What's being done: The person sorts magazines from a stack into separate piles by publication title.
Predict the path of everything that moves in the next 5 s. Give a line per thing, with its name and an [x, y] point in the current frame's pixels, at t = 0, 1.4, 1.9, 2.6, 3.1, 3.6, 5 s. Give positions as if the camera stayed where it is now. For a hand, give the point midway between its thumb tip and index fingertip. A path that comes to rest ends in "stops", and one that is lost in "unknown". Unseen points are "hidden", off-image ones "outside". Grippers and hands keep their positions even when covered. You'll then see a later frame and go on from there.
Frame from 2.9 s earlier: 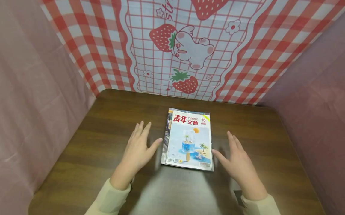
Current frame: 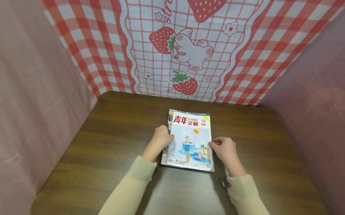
white magazine with red title and popsicle cover: [189, 140] [192, 140] [193, 141] [198, 141] [206, 141] [213, 141] [238, 141]
left hand: [174, 137] [174, 140] [178, 141] [183, 141] [190, 139] [196, 139] [218, 135]
right hand: [214, 142] [214, 144] [215, 144] [219, 144] [228, 144] [236, 144] [263, 146]

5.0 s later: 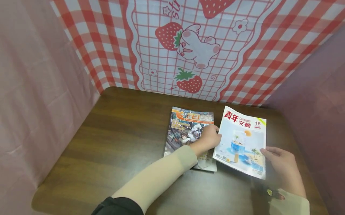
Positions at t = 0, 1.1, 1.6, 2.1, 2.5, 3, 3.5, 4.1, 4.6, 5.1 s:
white magazine with red title and popsicle cover: [241, 142] [257, 147] [260, 148] [259, 148] [258, 148] stops
left hand: [222, 135] [238, 138] [240, 140] [239, 140] [239, 140] [239, 140] [237, 140] [229, 133] [227, 125] [210, 121]
right hand: [266, 148] [282, 154] [284, 156] [283, 155] [283, 156] [281, 157] [283, 157] [275, 149] [268, 140] [258, 136]

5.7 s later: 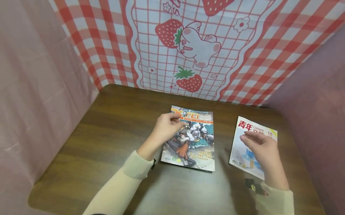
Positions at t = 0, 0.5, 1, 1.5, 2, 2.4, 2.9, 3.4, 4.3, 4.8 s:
left hand: [186, 120] [164, 122] [160, 126] [161, 127] [163, 128] [164, 127] [167, 128] [168, 127] [171, 129] [171, 131]
right hand: [246, 134] [235, 136] [230, 138] [230, 138] [229, 138] [226, 137] [226, 137] [225, 135] [221, 137] [217, 139]

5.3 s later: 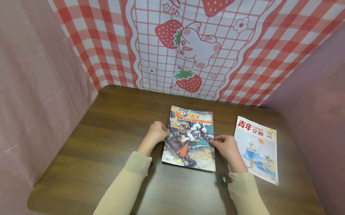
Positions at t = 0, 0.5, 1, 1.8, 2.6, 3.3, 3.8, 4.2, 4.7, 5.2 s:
dark illustrated magazine with orange title: [190, 137] [191, 138] [190, 137] [190, 138] [184, 133] [170, 127] [159, 124] [152, 121] [143, 117] [135, 116]
left hand: [171, 133] [171, 133] [172, 135] [171, 134] [164, 130] [151, 125] [140, 122] [133, 121] [125, 117] [117, 115]
right hand: [215, 140] [215, 140] [214, 140] [214, 139] [209, 134] [197, 129] [186, 124] [178, 121] [169, 116] [161, 114]

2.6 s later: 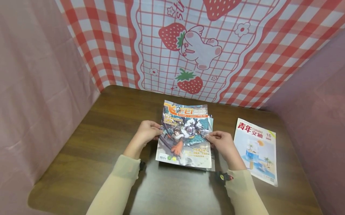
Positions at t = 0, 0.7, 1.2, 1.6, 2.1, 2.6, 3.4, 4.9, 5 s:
dark illustrated magazine with orange title: [185, 133] [172, 128] [161, 124] [153, 121] [145, 117] [137, 116] [126, 114] stops
left hand: [166, 130] [153, 125] [142, 122] [134, 121] [127, 117] [119, 115] [108, 113] stops
right hand: [210, 135] [198, 130] [187, 125] [179, 121] [170, 116] [162, 115] [149, 113] [147, 116] [147, 115]

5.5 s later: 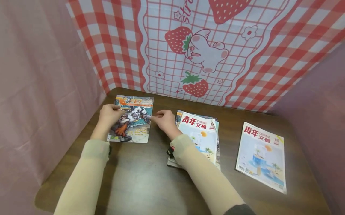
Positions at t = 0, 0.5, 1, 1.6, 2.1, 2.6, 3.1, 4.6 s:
left hand: [125, 110] [140, 112] [148, 120] [160, 129] [168, 133] [176, 132] [181, 131] [183, 134]
right hand: [157, 115] [169, 114] [188, 121] [210, 135] [217, 138] [221, 139] [222, 140] [219, 143]

